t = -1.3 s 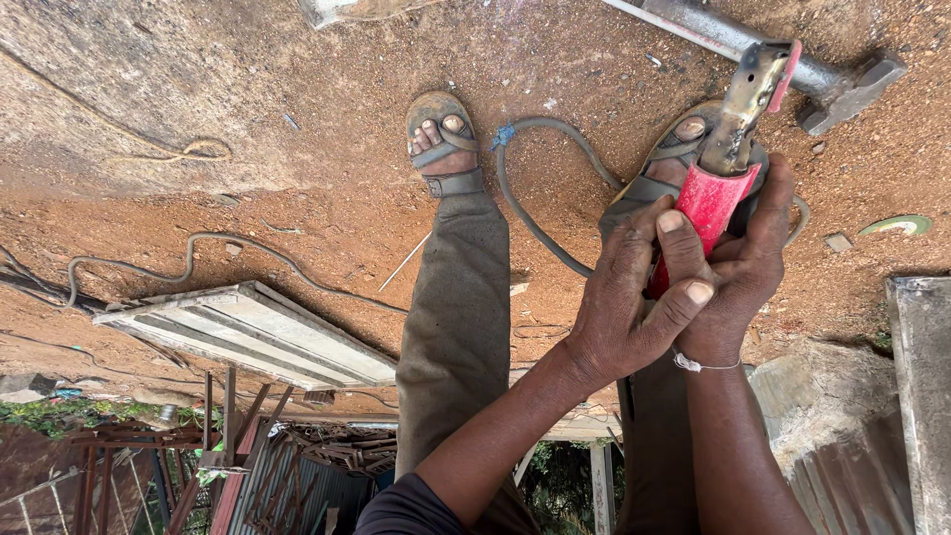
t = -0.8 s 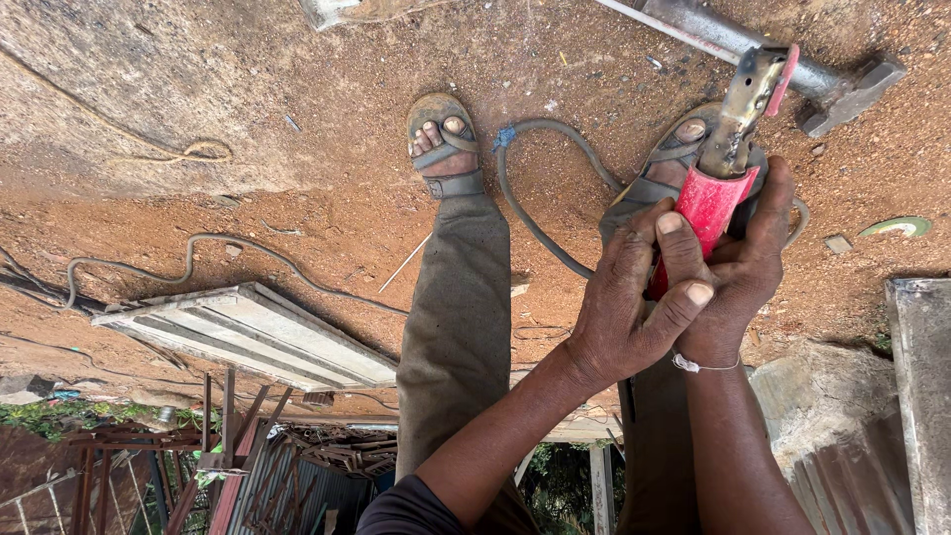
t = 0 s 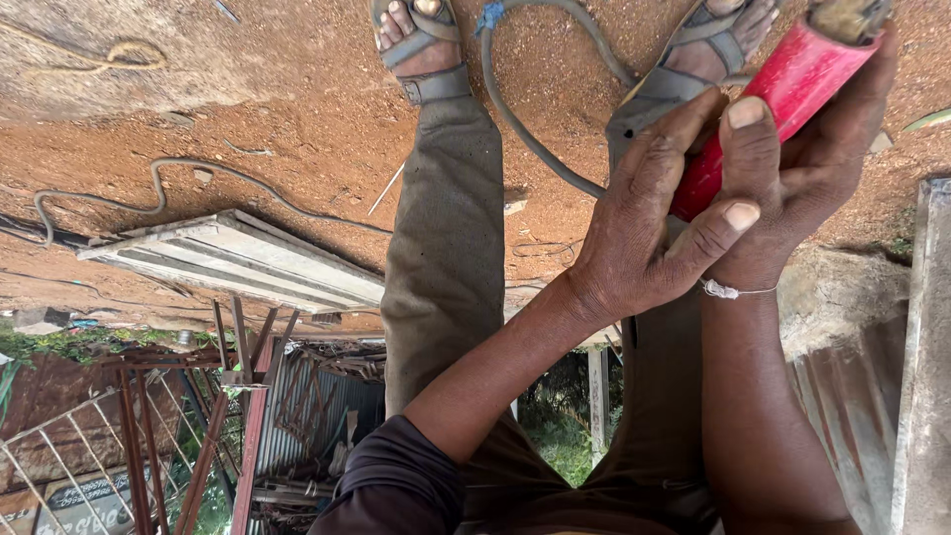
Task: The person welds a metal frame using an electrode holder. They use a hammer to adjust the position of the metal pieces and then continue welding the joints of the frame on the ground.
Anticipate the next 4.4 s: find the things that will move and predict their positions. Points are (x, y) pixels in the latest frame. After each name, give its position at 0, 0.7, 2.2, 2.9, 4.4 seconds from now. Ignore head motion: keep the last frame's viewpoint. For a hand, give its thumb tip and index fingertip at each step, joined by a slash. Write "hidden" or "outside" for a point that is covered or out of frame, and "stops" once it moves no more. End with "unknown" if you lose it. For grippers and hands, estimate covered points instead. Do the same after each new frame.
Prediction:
red-handled electrode holder with welding rod: (799, 71) (785, 71) (806, 65) (898, 71) (383, 131)
left hand: (744, 215)/(698, 105) (746, 209)/(700, 106) (773, 211)/(732, 100) (768, 215)/(725, 116) (443, 156)/(432, 140)
right hand: (739, 119)/(871, 49) (721, 119)/(875, 47) (746, 110)/(869, 38) (919, 103)/(872, 78) outside

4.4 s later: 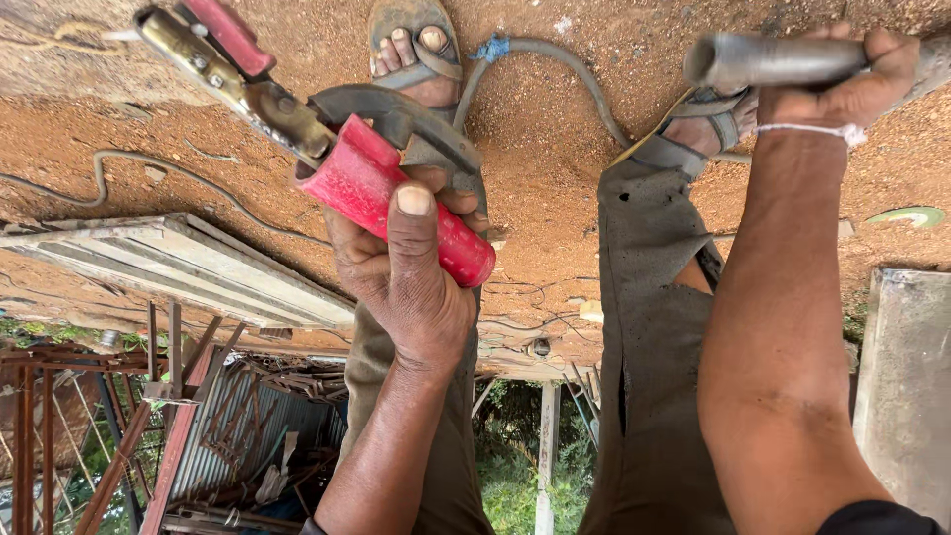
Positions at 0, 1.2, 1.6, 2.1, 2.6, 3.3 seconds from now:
red-handled electrode holder with welding rod: (339, 163) (343, 180) (348, 153) (340, 158) (295, 204) (298, 128)
hammer with steel pipe handle: (850, 61) hidden (739, 11) (736, 20) (821, 42) (930, 71)
left hand: (407, 198)/(394, 176) (380, 193)/(377, 152) (376, 166)/(377, 135) (393, 189)/(394, 170) (352, 236)/(344, 210) (345, 154)/(343, 147)

